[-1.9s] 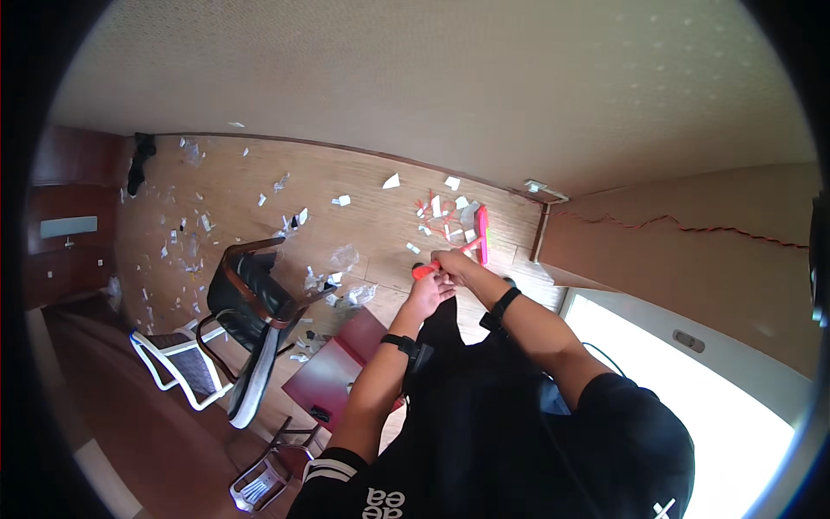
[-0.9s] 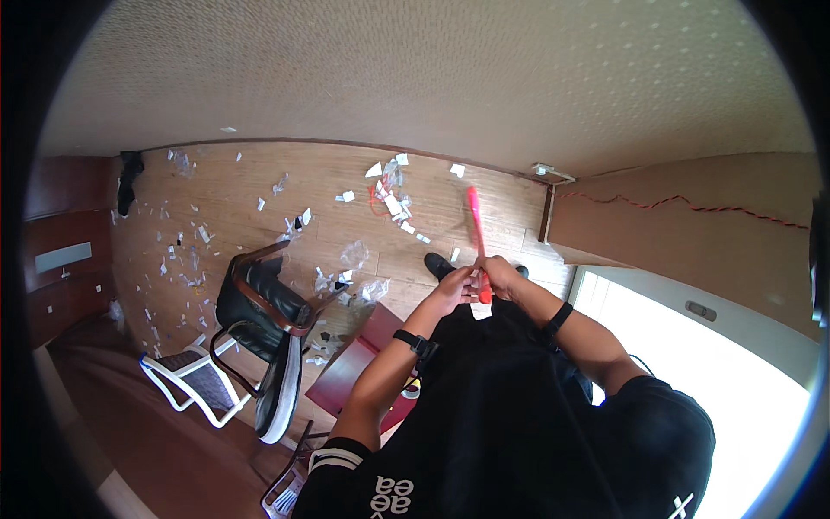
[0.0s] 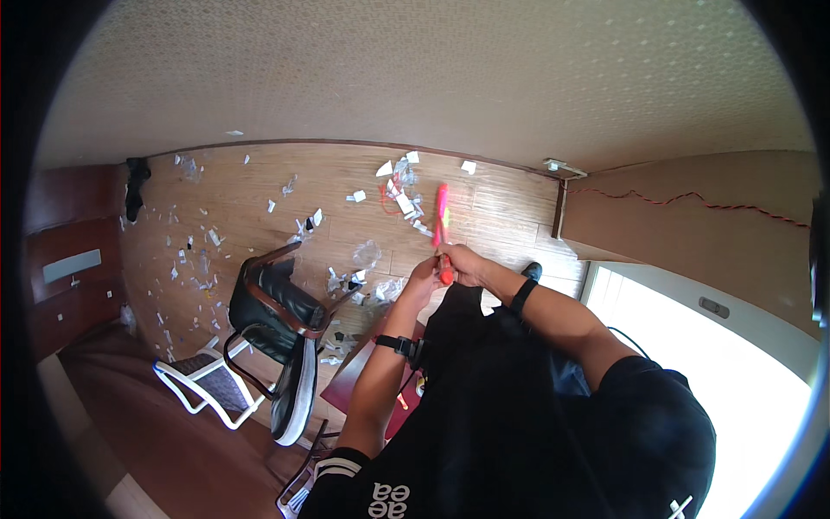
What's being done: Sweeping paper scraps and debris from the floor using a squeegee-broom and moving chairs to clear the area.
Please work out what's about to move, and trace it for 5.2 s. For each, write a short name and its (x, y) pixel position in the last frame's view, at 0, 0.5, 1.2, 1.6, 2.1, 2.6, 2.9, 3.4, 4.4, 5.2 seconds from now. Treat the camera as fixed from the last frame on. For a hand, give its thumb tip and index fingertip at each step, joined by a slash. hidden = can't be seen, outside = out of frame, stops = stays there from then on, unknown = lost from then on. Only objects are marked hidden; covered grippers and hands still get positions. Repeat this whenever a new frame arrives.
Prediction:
pink broom with red handle: (440, 234) (410, 216) (482, 251) (485, 249) (434, 227) (481, 258) (458, 258) (412, 250) (536, 225) (405, 166)
pile of paper and plastic scraps: (403, 192) (373, 180) (385, 180) (385, 180) (375, 184) stops
left hand: (442, 256)/(450, 259) (439, 250)/(449, 252) (446, 270)/(458, 267) (428, 275)/(453, 272) (491, 270)/(491, 283) (428, 276)/(451, 290) (406, 280)/(424, 294) (433, 279)/(437, 293) (496, 235)/(502, 236) (327, 167)/(336, 186)
right hand: (437, 253)/(441, 258) (446, 244)/(448, 250) (449, 273)/(444, 283) (433, 274)/(430, 283) (439, 254)/(441, 258) (436, 271)/(436, 282) (412, 280)/(413, 290) (403, 270)/(402, 280) (494, 229)/(494, 234) (365, 186)/(366, 190)

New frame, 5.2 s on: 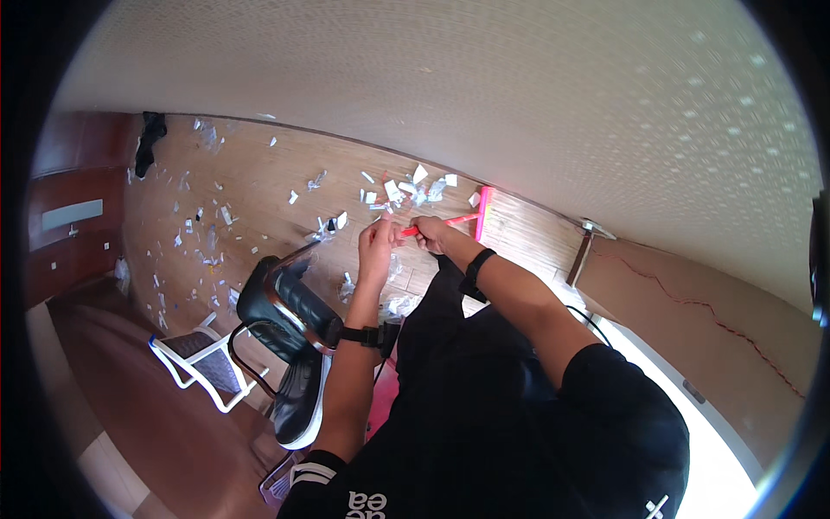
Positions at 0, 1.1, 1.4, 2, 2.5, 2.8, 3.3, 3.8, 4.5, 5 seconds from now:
pink broom with red handle: (460, 219) (326, 223) (367, 272) (378, 334) (352, 292) (323, 258) (282, 212) (298, 264) (283, 245) (269, 224)
pile of paper and plastic scraps: (410, 193) (329, 195) (329, 197) (329, 197) (329, 197) (329, 197) (292, 193) (240, 209) (240, 209) (279, 179)
left hand: (385, 214)/(392, 236) (349, 257)/(367, 260) (384, 269)/(398, 271) (398, 309)/(404, 304) (373, 257)/(375, 255) (349, 222)/(347, 222) (307, 201)/(315, 195) (324, 240)/(332, 231) (301, 215)/(304, 213) (297, 226)/(304, 220)
right hand: (410, 221)/(411, 228) (365, 250)/(365, 250) (393, 282)/(396, 283) (376, 332)/(382, 331) (341, 265)/(343, 269) (307, 229)/(313, 232) (289, 228)/(298, 232) (288, 264)/(296, 262) (267, 226)/(272, 227) (282, 244)/(288, 244)

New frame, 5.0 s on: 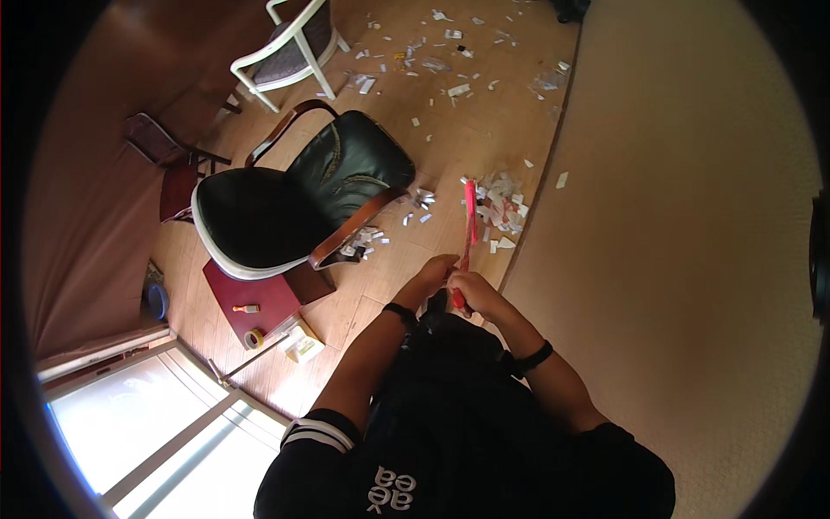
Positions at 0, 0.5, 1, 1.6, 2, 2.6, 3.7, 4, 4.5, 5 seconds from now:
pink broom with red handle: (468, 240) (403, 220) (412, 222) (425, 221) (431, 226) (450, 229) (418, 314) (401, 328) (394, 330) (386, 340)
black leather armchair with wooden arms: (301, 192) (301, 192) (300, 200) (311, 199) (313, 214) (327, 241) (378, 253) (381, 268) (373, 261) (376, 263)
left hand: (457, 255)/(461, 263) (328, 270)/(334, 268) (210, 216)/(194, 218) (218, 201)/(202, 218) (220, 227)/(203, 242) (246, 285)/(226, 301) (327, 338)/(289, 323) (341, 347)/(302, 325) (332, 321)/(295, 307) (334, 318)/(298, 291)
right hand: (453, 283)/(453, 293) (424, 221)/(414, 220) (421, 206)/(423, 212) (438, 216)/(439, 222) (438, 211)/(439, 217) (471, 200)/(469, 205) (390, 350)/(401, 337) (365, 373)/(382, 345) (336, 386)/(362, 351) (342, 384)/(366, 354)

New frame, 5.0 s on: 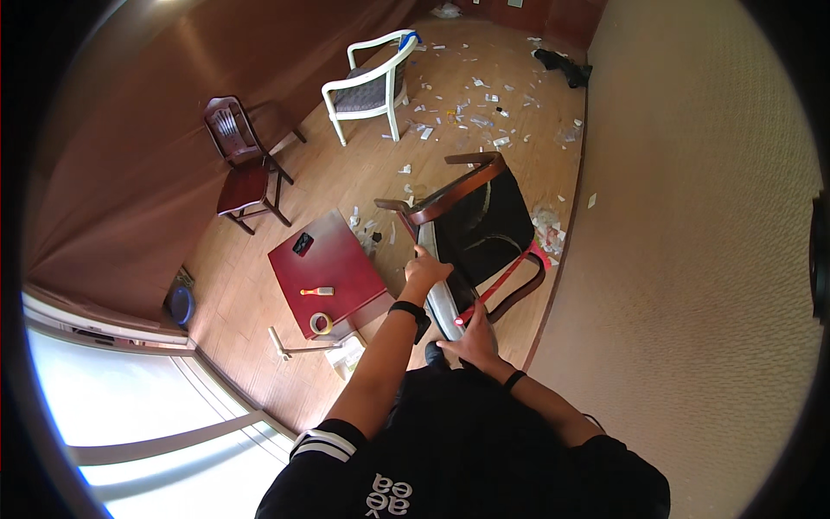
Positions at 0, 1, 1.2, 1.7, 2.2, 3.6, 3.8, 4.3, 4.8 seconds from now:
pink broom with red handle: (501, 280) (537, 306) (514, 316) (522, 331) (521, 342) (502, 439) (498, 443) (471, 464) (438, 481)
black leather armchair with wooden arms: (471, 243) (474, 247) (465, 249) (478, 251) (477, 265) (466, 374) (460, 376) (442, 374) (439, 380)
left hand: (448, 269)/(410, 248) (447, 263)/(413, 241) (445, 266)/(408, 245) (471, 284)/(434, 263) (462, 288)/(429, 264) (411, 384)/(397, 362) (397, 382)/(387, 362) (366, 371)/(370, 373) (356, 395)/(347, 382)
right hand: (447, 341)/(479, 299) (512, 337)/(511, 340) (489, 342)/(487, 342) (508, 350)/(496, 355) (500, 357)/(488, 359) (471, 465)/(460, 464) (467, 465)/(451, 464) (465, 478)/(453, 482) (438, 486)/(447, 479)

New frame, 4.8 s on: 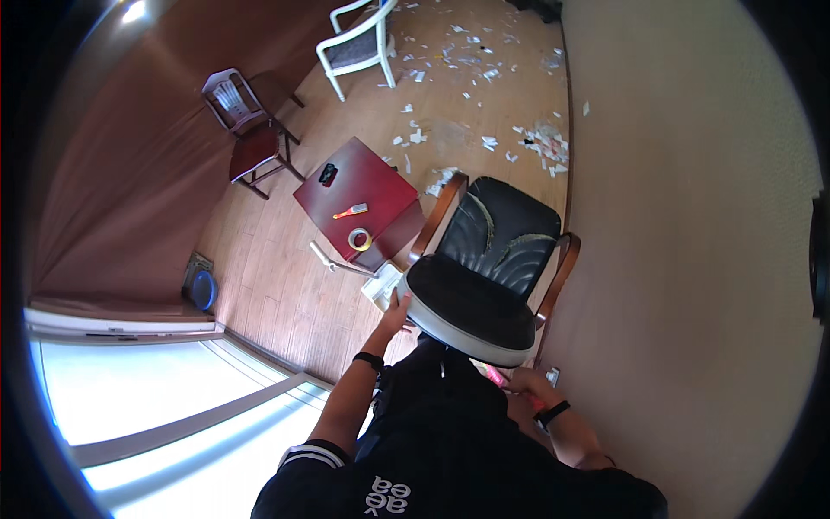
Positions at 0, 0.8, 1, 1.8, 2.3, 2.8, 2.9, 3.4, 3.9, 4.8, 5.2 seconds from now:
pink broom with red handle: (506, 385) (328, 324) (289, 311) (238, 222) (253, 173) (269, 145) (270, 145) (300, 125) (345, 114) (362, 103) (381, 119)
black leather armchair with wooden arms: (486, 269) (483, 251) stops
left hand: (409, 293)/(395, 290) (352, 332)/(351, 326) (320, 316)/(312, 304) (251, 243)/(252, 234) (256, 193)/(265, 188) (267, 175)/(275, 167) (271, 173)/(278, 165) (305, 152)/(311, 151) (335, 139)/(338, 139) (345, 100)/(345, 102) (348, 100)/(354, 103)
right hand: (507, 389)/(514, 382) (356, 333)/(354, 330) (310, 325)/(307, 322) (233, 240)/(235, 243) (241, 187)/(244, 191) (252, 159)/(253, 163) (256, 154)/(257, 158) (290, 126)/(291, 128) (318, 113)/(321, 121) (355, 107)/(348, 118) (372, 127)/(372, 124)

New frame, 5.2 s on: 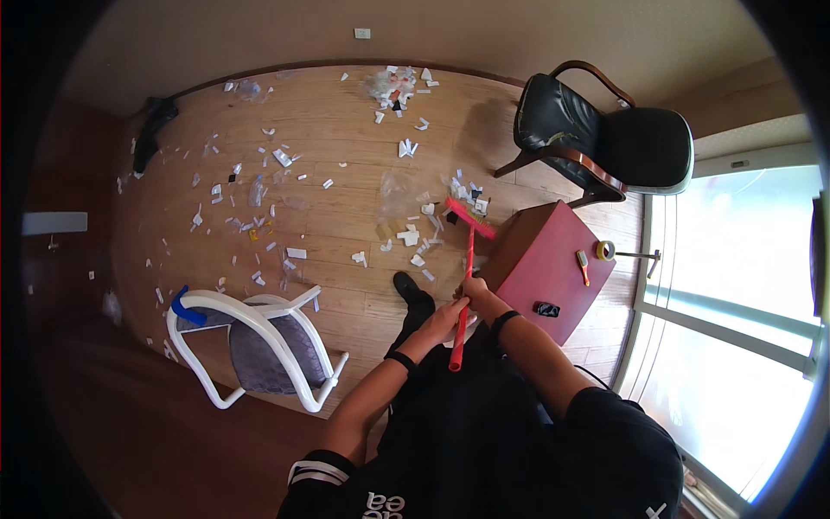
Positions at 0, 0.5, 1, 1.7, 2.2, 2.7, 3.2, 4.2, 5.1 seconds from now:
pink broom with red handle: (468, 266) (458, 270) (420, 261) (447, 254) (465, 253) (516, 290) (531, 302) (529, 300) (521, 288)
left hand: (470, 314)/(467, 306) (433, 318)/(435, 302) (417, 325)/(421, 308) (422, 323)/(424, 309) (436, 325)/(441, 310) (479, 340)/(489, 327) (508, 336)/(512, 326) (513, 340)/(516, 330) (500, 312)/(502, 302)
right hand: (458, 282)/(454, 284) (438, 308)/(437, 305) (409, 284)/(406, 293) (436, 293)/(438, 290) (444, 279)/(444, 280) (478, 298)/(477, 301) (496, 298)/(494, 303) (492, 301)/(493, 303) (485, 281)/(488, 286)

